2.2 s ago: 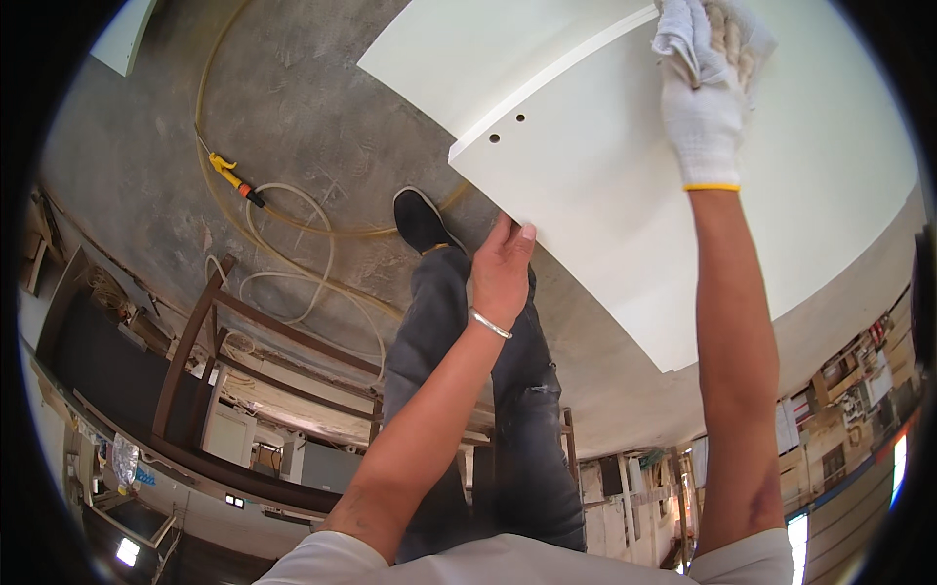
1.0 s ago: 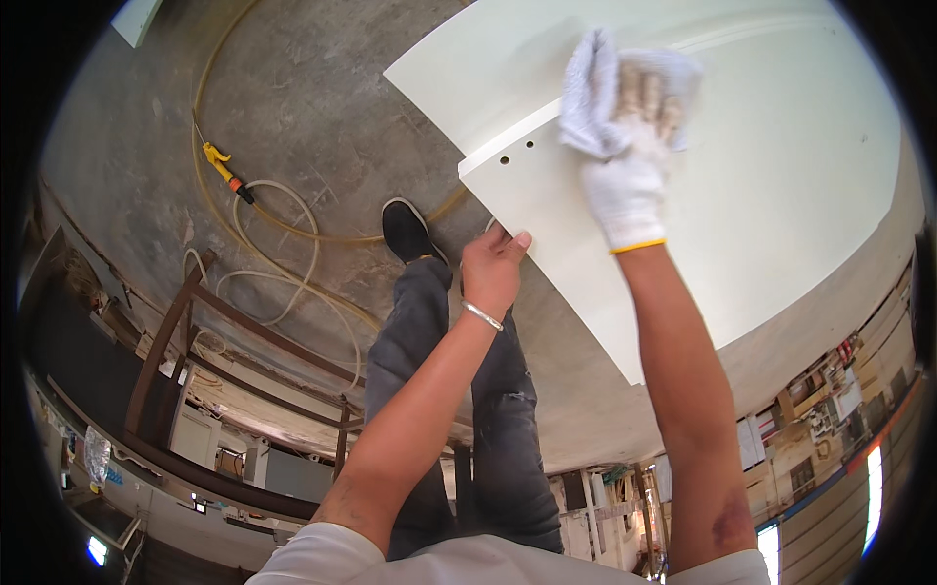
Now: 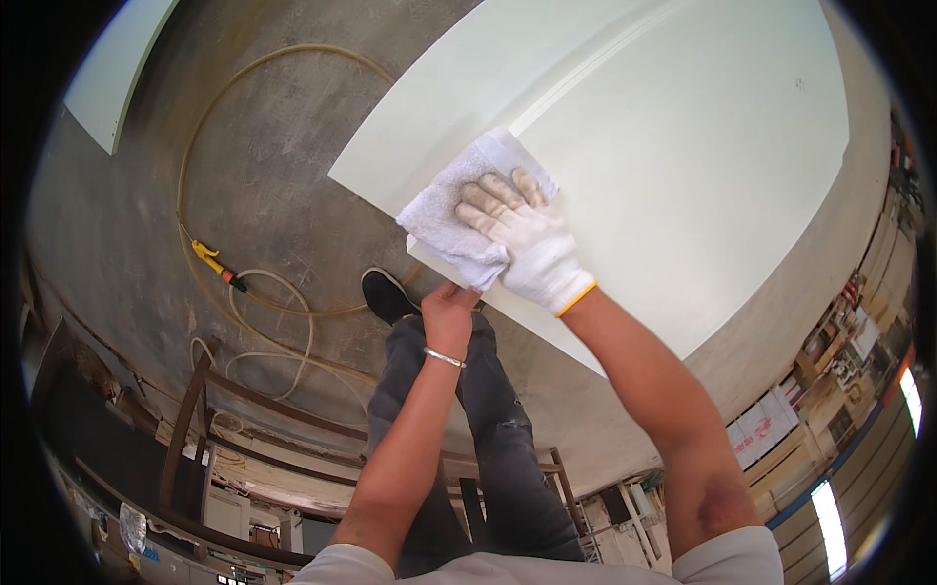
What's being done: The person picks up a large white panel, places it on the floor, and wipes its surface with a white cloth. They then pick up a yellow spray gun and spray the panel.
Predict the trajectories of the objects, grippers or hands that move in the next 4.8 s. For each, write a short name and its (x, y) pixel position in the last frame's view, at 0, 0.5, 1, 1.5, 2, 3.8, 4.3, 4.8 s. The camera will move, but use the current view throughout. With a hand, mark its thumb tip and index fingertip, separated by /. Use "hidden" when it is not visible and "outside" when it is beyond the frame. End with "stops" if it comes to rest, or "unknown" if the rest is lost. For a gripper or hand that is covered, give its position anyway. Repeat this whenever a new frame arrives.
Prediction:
white cloth: (468, 202) (482, 177) (417, 248) (535, 277) (439, 266) (549, 386) (606, 361) (524, 283)
left hand: (478, 281)/(475, 274) (472, 280)/(467, 273) (476, 298)/(476, 283) (525, 375)/(522, 356) (530, 383)/(526, 374) (451, 429)/(444, 420) (437, 432)/(437, 423) (393, 428)/(398, 415)
right hand: (493, 232)/(470, 197) (502, 215)/(475, 188) (423, 297)/(405, 261) (540, 290)/(530, 256) (462, 313)/(442, 282) (552, 397)/(550, 392) (603, 381)/(611, 375) (508, 303)/(519, 284)

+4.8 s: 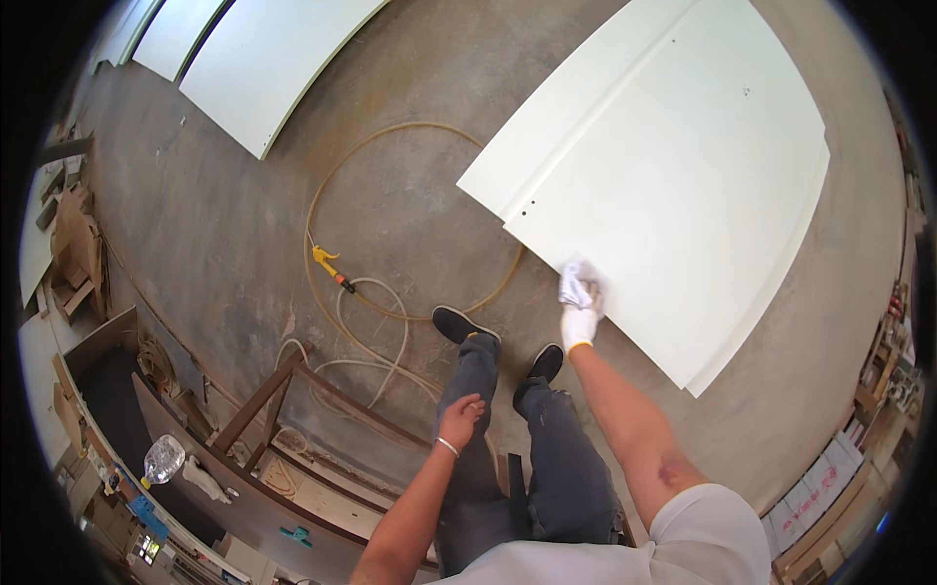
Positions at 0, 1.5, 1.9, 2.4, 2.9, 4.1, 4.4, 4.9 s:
white cloth: (581, 284) (715, 229) (731, 250) (730, 172) (726, 175) (712, 163) (715, 160) (736, 200)
left hand: (475, 403)/(479, 395) (525, 404)/(524, 404) (539, 384)/(539, 383) (547, 387)/(547, 385) (560, 397)/(560, 394) (561, 401)/(558, 401) (564, 409)/(562, 405) (542, 399)/(540, 396)
right hand: (570, 299)/(578, 286) (710, 240)/(722, 228) (720, 249)/(731, 236) (708, 168)/(718, 158) (706, 166)/(715, 151) (705, 168)/(710, 158) (700, 162)/(714, 156) (725, 205)/(731, 194)

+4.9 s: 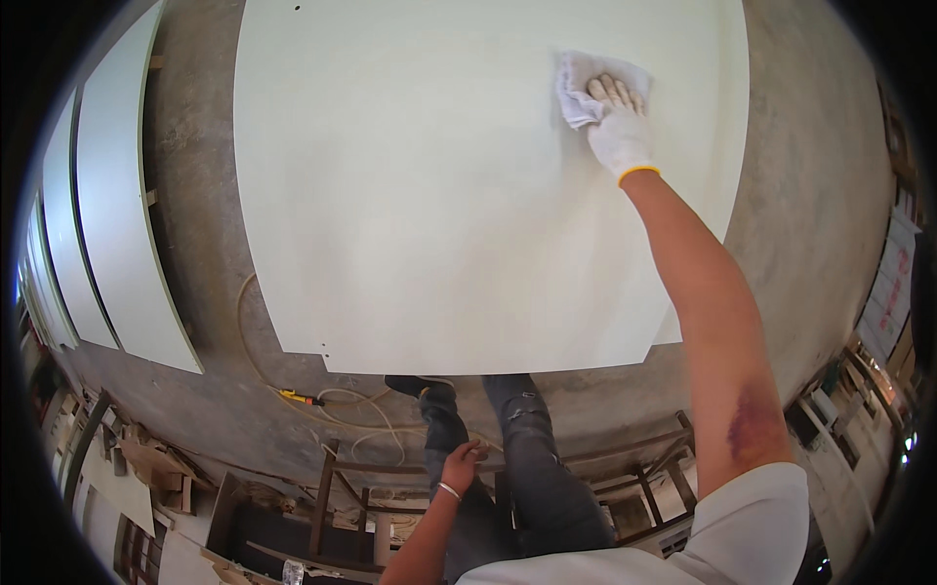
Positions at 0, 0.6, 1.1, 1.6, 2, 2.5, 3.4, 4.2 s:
white cloth: (597, 86) (513, 68) (482, 48) (556, 158) (412, 351) (365, 454) (578, 235) (399, 93)
left hand: (476, 450)/(479, 441) (489, 441)/(495, 434) (488, 452)/(494, 443) (494, 447)/(500, 435) (490, 454)/(494, 441) (436, 501)/(434, 489) (287, 406)/(295, 391) (267, 315)/(285, 299)
right hand: (581, 109)/(586, 80) (523, 96)/(511, 64) (490, 73)/(486, 44) (542, 192)/(545, 156) (411, 328)/(405, 317) (366, 457)/(358, 433) (556, 239)/(566, 238) (371, 128)/(395, 87)

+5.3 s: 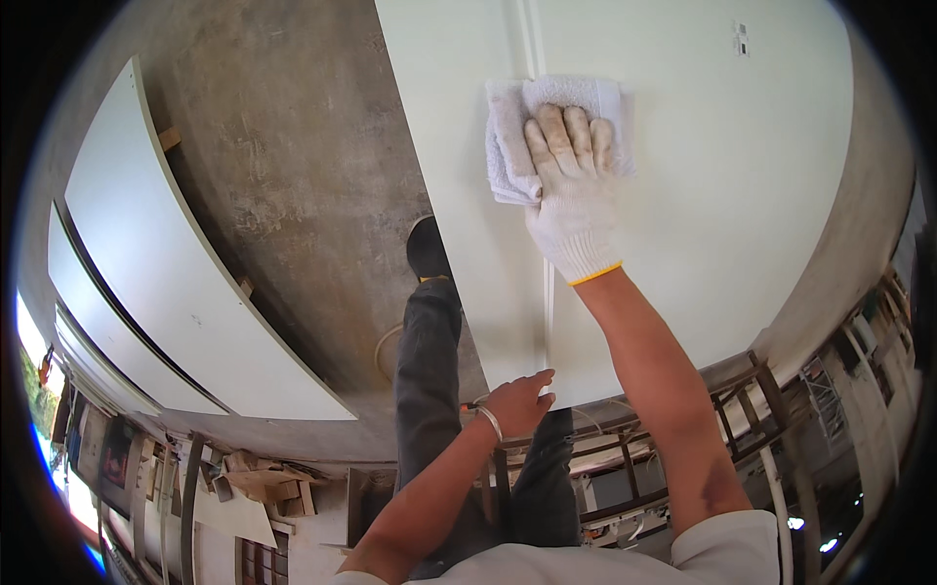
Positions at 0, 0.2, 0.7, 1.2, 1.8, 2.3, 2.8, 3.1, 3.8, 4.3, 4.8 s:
white cloth: (549, 135) (555, 209) (548, 103) (555, 286) (551, 110) outside (766, 65) (241, 5) (694, 117) outside hidden
left hand: (552, 399)/(550, 373) (551, 397)/(549, 370) (552, 395)/(549, 366) (549, 396)/(546, 367) (552, 379)/(550, 350) (551, 361)/(547, 332) (570, 360)/(569, 330) (561, 352)/(559, 324) (543, 346)/(541, 318) (547, 350)/(545, 323) (562, 348)/(560, 318)
right hand: (549, 208)/(544, 159) (548, 230)/(542, 185) (547, 149)/(532, 92) (551, 305)/(542, 264) (544, 137)/(529, 82) outside (729, 30)/(761, 32) outside (642, 143)/(657, 120) unknown

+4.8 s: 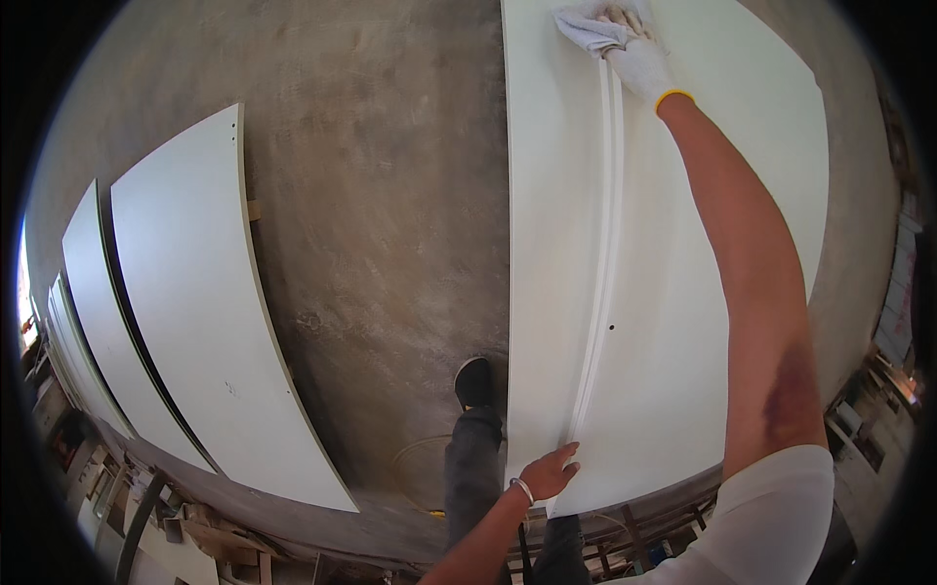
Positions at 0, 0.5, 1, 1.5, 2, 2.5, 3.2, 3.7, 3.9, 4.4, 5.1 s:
white cloth: (600, 25) (581, 376) (515, 525) (701, 493) (563, 584) outside outside (525, 556) (530, 543) (444, 545) (382, 537)
yellow spray gun with hose: (438, 513) (438, 513) (438, 513) (438, 513) (438, 513) (438, 513) (438, 513) (438, 513) (438, 513) (427, 516) (384, 509)
left hand: (577, 465)/(574, 444) (524, 448)/(522, 434) (505, 495)/(504, 484) (593, 555)/(591, 543) outside/(562, 580) outside outside (495, 547)/(496, 544) (460, 508)/(459, 504) (428, 517)/(424, 510) (384, 507)/(392, 510)
right hand: (598, 43)/(593, 14) (575, 405)/(577, 374) (526, 521)/(520, 510) (705, 493)/(698, 483) outside/(562, 578) outside outside (529, 571)/(525, 549) (528, 557)/(527, 532) (439, 562)/(442, 540) (377, 548)/(372, 521)

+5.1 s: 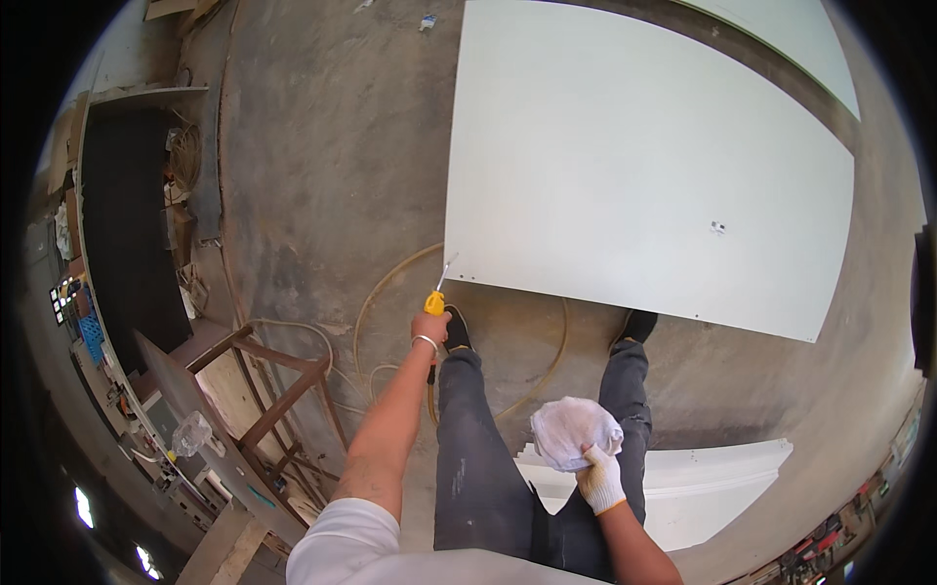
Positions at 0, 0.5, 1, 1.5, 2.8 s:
white cloth: (574, 431) (700, 415) (657, 415) (642, 411) (635, 421)
yellow spray gun with hose: (435, 303) (619, 153) (726, 193) (756, 250) (472, 259)
left hand: (447, 310)/(441, 319) (619, 175)/(602, 176) (727, 210)/(710, 206) (749, 265)/(737, 254) (473, 280)/(460, 282)
right hand: (587, 448)/(602, 423) (701, 431)/(710, 414) (662, 435)/(665, 421) (643, 431)/(648, 415) (642, 436)/(655, 420)

